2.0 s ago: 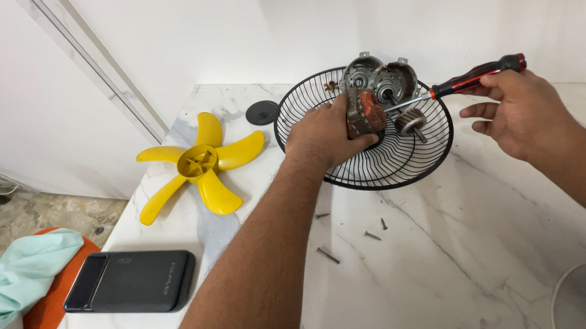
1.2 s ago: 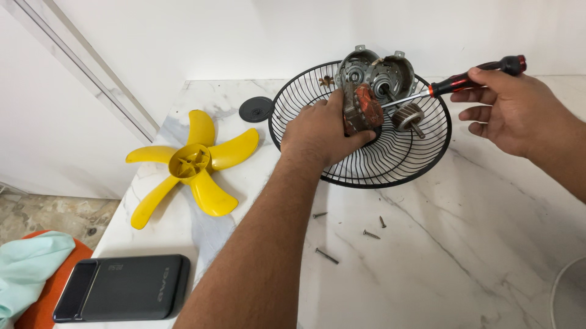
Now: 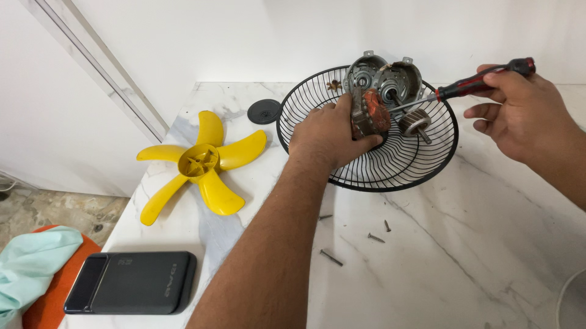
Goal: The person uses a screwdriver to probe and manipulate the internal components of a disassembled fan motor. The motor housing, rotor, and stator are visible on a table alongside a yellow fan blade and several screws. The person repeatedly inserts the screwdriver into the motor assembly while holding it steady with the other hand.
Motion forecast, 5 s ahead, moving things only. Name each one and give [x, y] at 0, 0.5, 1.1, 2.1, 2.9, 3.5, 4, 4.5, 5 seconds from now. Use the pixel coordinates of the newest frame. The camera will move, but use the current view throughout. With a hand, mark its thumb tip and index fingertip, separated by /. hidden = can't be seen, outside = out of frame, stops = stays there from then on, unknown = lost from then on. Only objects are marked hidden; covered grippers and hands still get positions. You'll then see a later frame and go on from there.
left hand: [381, 145]/[346, 105] [381, 146]/[348, 101] [382, 145]/[347, 104] [380, 149]/[346, 99] [380, 157]/[345, 100] [386, 117]/[345, 113] stops

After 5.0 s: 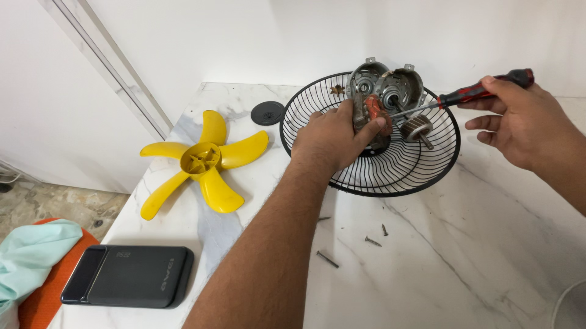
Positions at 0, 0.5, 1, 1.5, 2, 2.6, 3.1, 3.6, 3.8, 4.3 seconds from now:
red and black screwdriver: [461, 95] [462, 96] [461, 92] [460, 90] [470, 88] [472, 88] [469, 85] [470, 97] [471, 98] hidden
motor stator with copper windings: [372, 118] [372, 118] [372, 117] [372, 116] [382, 123] [385, 129] stops
left hand: [385, 121]/[349, 118] [387, 122]/[350, 116] [385, 121]/[350, 114] [383, 120]/[349, 115] [394, 128]/[359, 117] [394, 171]/[358, 114] [390, 165]/[360, 121] stops
right hand: [486, 83]/[478, 92] [488, 81]/[481, 88] [487, 89]/[479, 80] [481, 89]/[479, 84] [487, 79]/[483, 78] [491, 85]/[489, 84] [491, 80]/[485, 71] [479, 94]/[477, 83] [483, 100]/[480, 87] unknown

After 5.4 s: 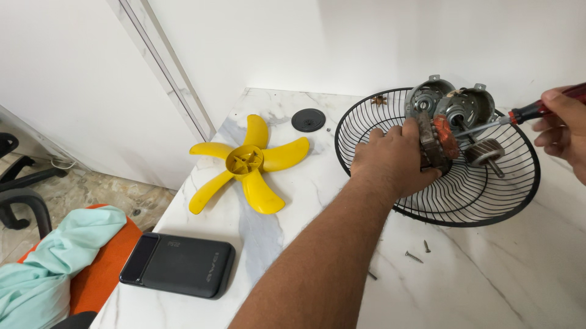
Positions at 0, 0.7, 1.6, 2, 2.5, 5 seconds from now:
right hand: [544, 101]/[544, 111] [555, 95]/[544, 117] [557, 96]/[551, 106] [551, 95]/[548, 98] [552, 95]/[555, 98] [555, 103]/[555, 106]

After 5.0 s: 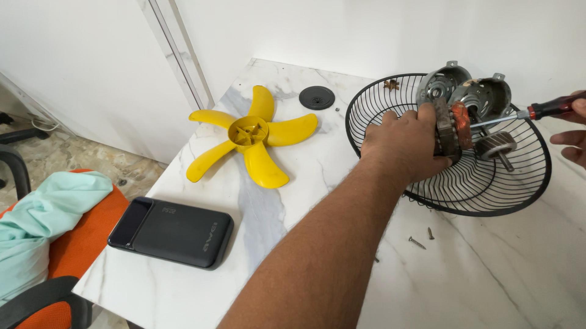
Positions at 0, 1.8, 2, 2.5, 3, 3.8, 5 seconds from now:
right hand: [567, 109]/[566, 113] [578, 109]/[572, 119] [575, 102]/[570, 116] [584, 106]/[576, 120] [578, 118]/[583, 109] [581, 106]/[582, 108] outside

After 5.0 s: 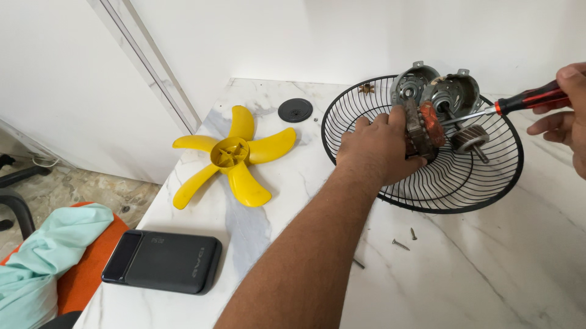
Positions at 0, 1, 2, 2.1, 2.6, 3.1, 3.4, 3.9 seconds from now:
right hand: [565, 81]/[562, 83] [559, 83]/[563, 76] [557, 92]/[560, 75] [562, 82]/[559, 89] [573, 77]/[558, 94] [565, 93]/[562, 87] [561, 98]/[562, 85] [560, 81]/[541, 105]

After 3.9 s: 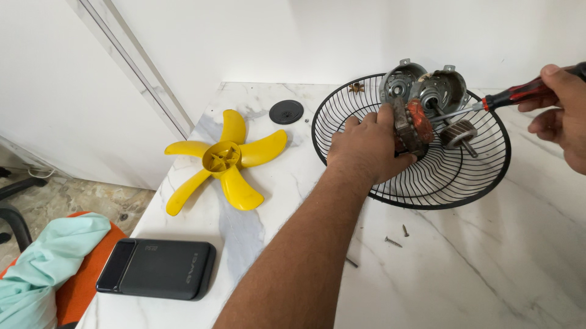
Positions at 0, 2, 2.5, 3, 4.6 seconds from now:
red and black screwdriver: [504, 99] hidden hidden [543, 74] [515, 92]
left hand: [414, 166]/[384, 112] [417, 161]/[388, 108] [418, 162]/[389, 107] [420, 162]/[388, 109] [421, 154]/[382, 98]

